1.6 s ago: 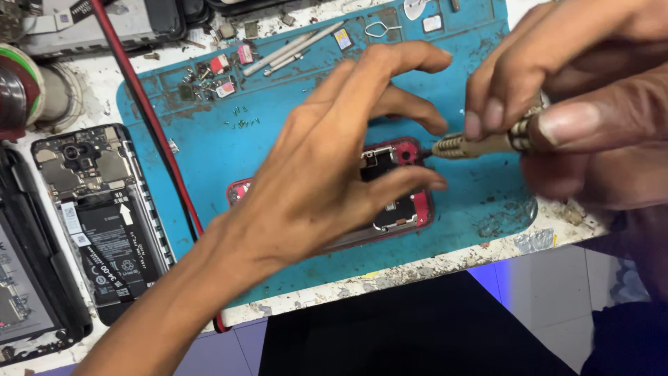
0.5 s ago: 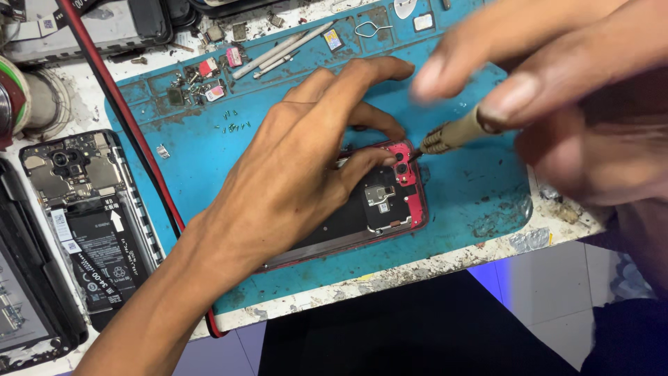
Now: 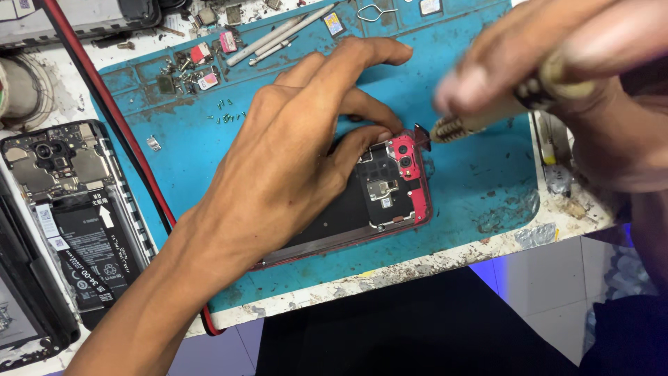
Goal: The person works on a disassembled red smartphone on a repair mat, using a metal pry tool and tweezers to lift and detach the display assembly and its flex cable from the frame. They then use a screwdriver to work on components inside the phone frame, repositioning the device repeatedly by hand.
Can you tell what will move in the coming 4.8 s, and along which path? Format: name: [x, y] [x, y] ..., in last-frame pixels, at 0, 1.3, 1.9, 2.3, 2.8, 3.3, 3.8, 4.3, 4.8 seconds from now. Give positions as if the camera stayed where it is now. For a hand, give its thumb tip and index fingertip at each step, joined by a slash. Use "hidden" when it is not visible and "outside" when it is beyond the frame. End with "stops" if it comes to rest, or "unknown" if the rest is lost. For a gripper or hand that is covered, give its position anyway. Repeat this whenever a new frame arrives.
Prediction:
cream-handled screwdriver: [496, 110] [462, 34] [448, 55] [437, 138] [433, 129] [452, 116] [456, 114] [442, 118] [441, 110]
opened red smartphone: [334, 209] [325, 203] [325, 203] [322, 208] [320, 215] [316, 214] [318, 207] [320, 210] [314, 225]
left hand: [383, 140]/[401, 53] [264, 78]/outside [314, 144]/[371, 57] [345, 153]/[377, 58] [378, 158]/[392, 3] [410, 167]/outside [399, 179]/outside [410, 188]/outside [405, 178]/[398, 8]
right hand: [514, 135]/[534, 90] [466, 56]/[455, 46] [434, 79]/[426, 47] [431, 139]/[410, 120] [498, 106]/[473, 78] [478, 99]/[465, 50] [473, 100]/[463, 56] [470, 105]/[462, 77] [487, 94]/[472, 60]

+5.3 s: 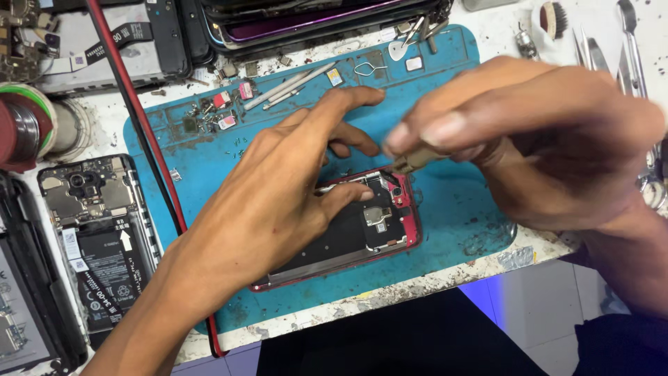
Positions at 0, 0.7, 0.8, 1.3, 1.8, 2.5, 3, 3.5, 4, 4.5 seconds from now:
cream-handled screwdriver: [420, 159] [413, 137] [434, 117] [462, 76] [454, 89] [403, 176] [411, 261] [419, 248] [368, 259] [355, 256]
opened red smartphone: [334, 232] [325, 232] [325, 233] [317, 231] [317, 231] [317, 231] [313, 236] stops
left hand: [375, 197]/[381, 93] [366, 191]/[374, 100] [366, 193]/[372, 103] [295, 131]/[301, 49] [274, 140]/[281, 54] [305, 165]/[325, 126] [323, 217]/[345, 159] [354, 254]/[390, 168] [339, 243]/[385, 146] [349, 256]/[392, 146]
right hand: [450, 139]/[450, 120] [417, 158]/[420, 80] [420, 142]/[426, 59] [477, 87]/[450, 84] [446, 108]/[443, 80] [414, 206]/[408, 133] [443, 275]/[384, 226] [472, 279]/[440, 263] [398, 287]/[363, 270] [413, 313]/[376, 269]

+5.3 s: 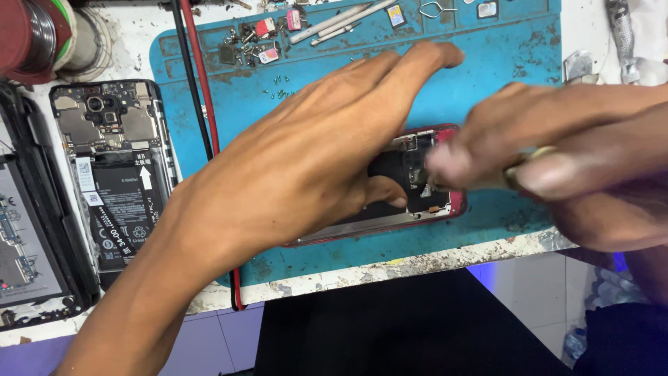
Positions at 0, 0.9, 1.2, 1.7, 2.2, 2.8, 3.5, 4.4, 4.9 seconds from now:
cream-handled screwdriver: [506, 173] [478, 161] [491, 200] [458, 201] [497, 195] [494, 193] [521, 177] [485, 169] [578, 88]
left hand: [409, 203]/[463, 51] [392, 200]/[431, 93] [390, 197]/[423, 92] [398, 198]/[438, 88] [449, 237]/[488, 124] [443, 239]/[514, 83] [420, 214]/[484, 61] [392, 191]/[405, 110] [418, 187]/[421, 146]
right hand: [517, 208]/[524, 168] [467, 184]/[442, 133] [510, 253]/[437, 167] [555, 246]/[504, 194] [528, 201]/[511, 152] [546, 207]/[506, 180] [529, 190]/[523, 178] [494, 175]/[490, 156] [551, 108]/[547, 60]

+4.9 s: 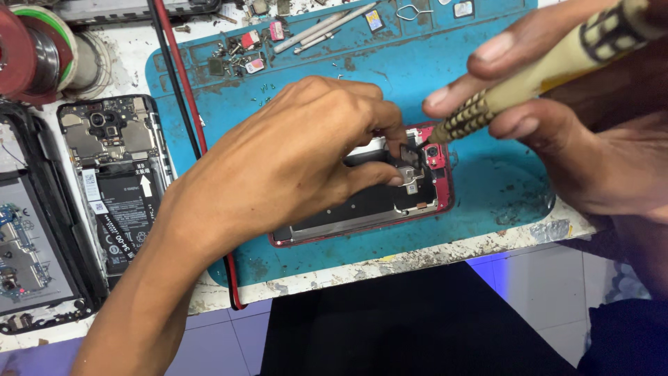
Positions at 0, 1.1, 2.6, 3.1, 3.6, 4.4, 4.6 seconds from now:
cream-handled screwdriver: [527, 81] [589, 43] [549, 132] [510, 204] [473, 191] [550, 182] [557, 174]
opened red smartphone: [357, 190] [370, 168] [380, 173] [377, 172] [382, 165] [384, 175] [385, 175]
left hand: [393, 183]/[393, 144] [384, 188]/[387, 179] [418, 219]/[422, 127] [432, 223]/[441, 134] [471, 203]/[488, 172] [484, 223]/[493, 72] [479, 220]/[526, 55]
right hand: [505, 102]/[497, 57] [542, 70]/[547, 20] [507, 172]/[519, 130] [486, 216]/[486, 187] [517, 242]/[512, 207] [599, 215]/[574, 209] [586, 205]/[550, 184]

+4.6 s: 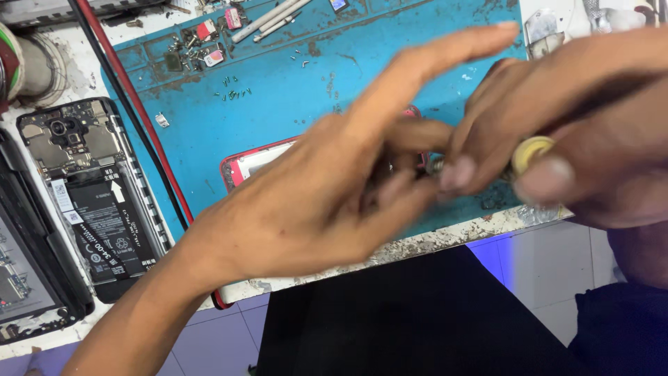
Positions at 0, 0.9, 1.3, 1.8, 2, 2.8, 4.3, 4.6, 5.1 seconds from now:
cream-handled screwdriver: [517, 160] [516, 148] [474, 145] [544, 95] [553, 98] [603, 83] [574, 157] [556, 164] [488, 250]
opened red smartphone: [329, 172] [330, 175] [327, 172] [327, 173] [326, 173] [336, 175] [336, 175] [344, 170] [326, 176]
left hand: [440, 213]/[477, 28] [413, 218]/[450, 33] [404, 215]/[437, 40] [416, 204]/[446, 41] [407, 194]/[455, 58] [409, 149]/[471, 44] [378, 166]/[382, 62] [397, 218]/[391, 100] [427, 252]/[435, 136]
right hand: [551, 192]/[506, 172] [513, 177]/[502, 158] [485, 159]/[467, 142] [502, 118]/[487, 93] [524, 118]/[502, 95] [610, 87]/[594, 85] [552, 164]/[561, 133] [494, 187]/[506, 165] [531, 293]/[475, 204]

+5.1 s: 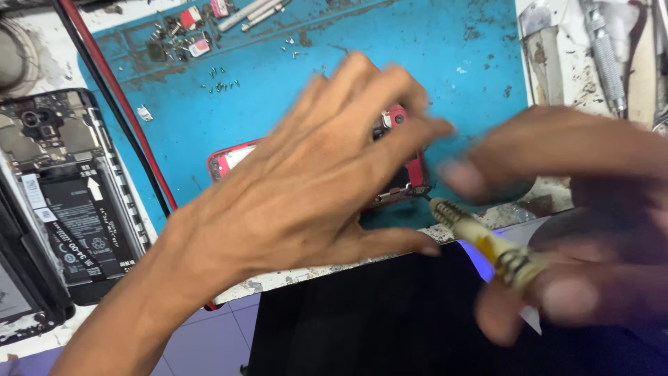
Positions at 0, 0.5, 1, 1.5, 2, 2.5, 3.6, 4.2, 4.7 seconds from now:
cream-handled screwdriver: [488, 244] [478, 223] [514, 242] [497, 223] [528, 210] [549, 213] [497, 195] [603, 159] [567, 57]
left hand: [427, 248]/[435, 127] [410, 221]/[446, 191] [449, 244]/[474, 191] [455, 255]/[471, 203] [382, 204]/[448, 67] [386, 208]/[455, 48] [398, 217]/[450, 58] [433, 201]/[493, 83] [272, 71]/[277, 23]
right hand: [532, 287]/[475, 197] [536, 255]/[473, 231] [532, 277]/[485, 255] [581, 257]/[535, 244] [597, 248]/[548, 236] [592, 238]/[543, 231] [508, 184]/[489, 182] [576, 197]/[549, 143] [539, 88]/[539, 76]

